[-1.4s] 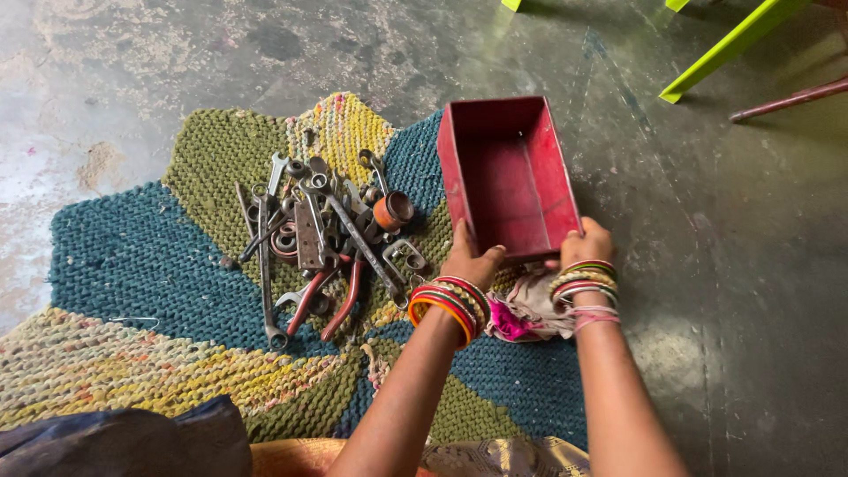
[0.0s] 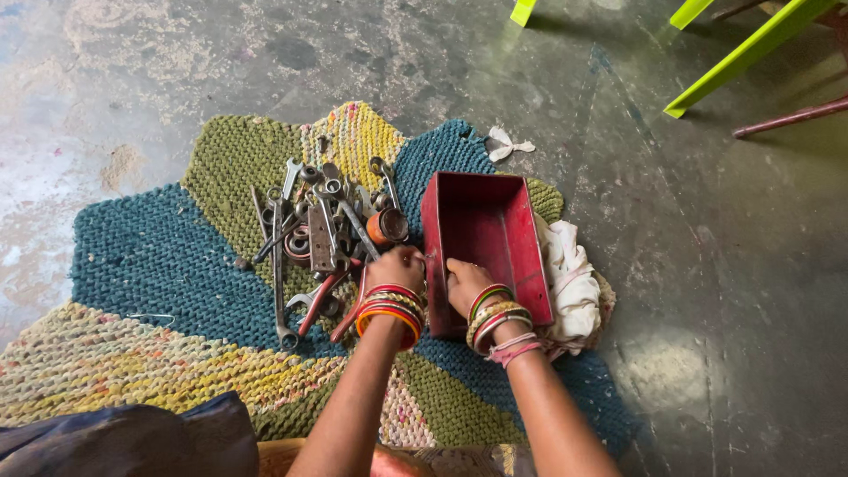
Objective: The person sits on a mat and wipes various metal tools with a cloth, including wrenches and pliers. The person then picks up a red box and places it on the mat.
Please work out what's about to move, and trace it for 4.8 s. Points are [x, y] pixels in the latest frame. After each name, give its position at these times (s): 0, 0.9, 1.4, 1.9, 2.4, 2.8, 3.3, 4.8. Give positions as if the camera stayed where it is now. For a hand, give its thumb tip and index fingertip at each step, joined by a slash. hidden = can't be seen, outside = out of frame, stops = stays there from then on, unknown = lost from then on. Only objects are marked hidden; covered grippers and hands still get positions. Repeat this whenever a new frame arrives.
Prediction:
small orange round tin: [387, 227] [403, 220] [464, 224] [460, 232] [464, 212] hidden hidden hidden
long steel socket wrench: [368, 244] [368, 244] [368, 244] [368, 244] [368, 244] [368, 244] [368, 244] [388, 204]
left hand: [417, 255]/[414, 255] [420, 240]/[390, 212] [474, 223]/[443, 207] [432, 219]/[432, 230] [487, 245]/[469, 239] [502, 250]/[466, 231] [454, 220]/[436, 220] [408, 227]/[394, 213]
right hand: [453, 273]/[449, 270] [436, 246]/[447, 230] [464, 243]/[473, 213] [445, 250]/[465, 212] [455, 225]/[478, 200] [462, 228]/[466, 204] [445, 193]/[441, 186] [407, 239]/[411, 227]

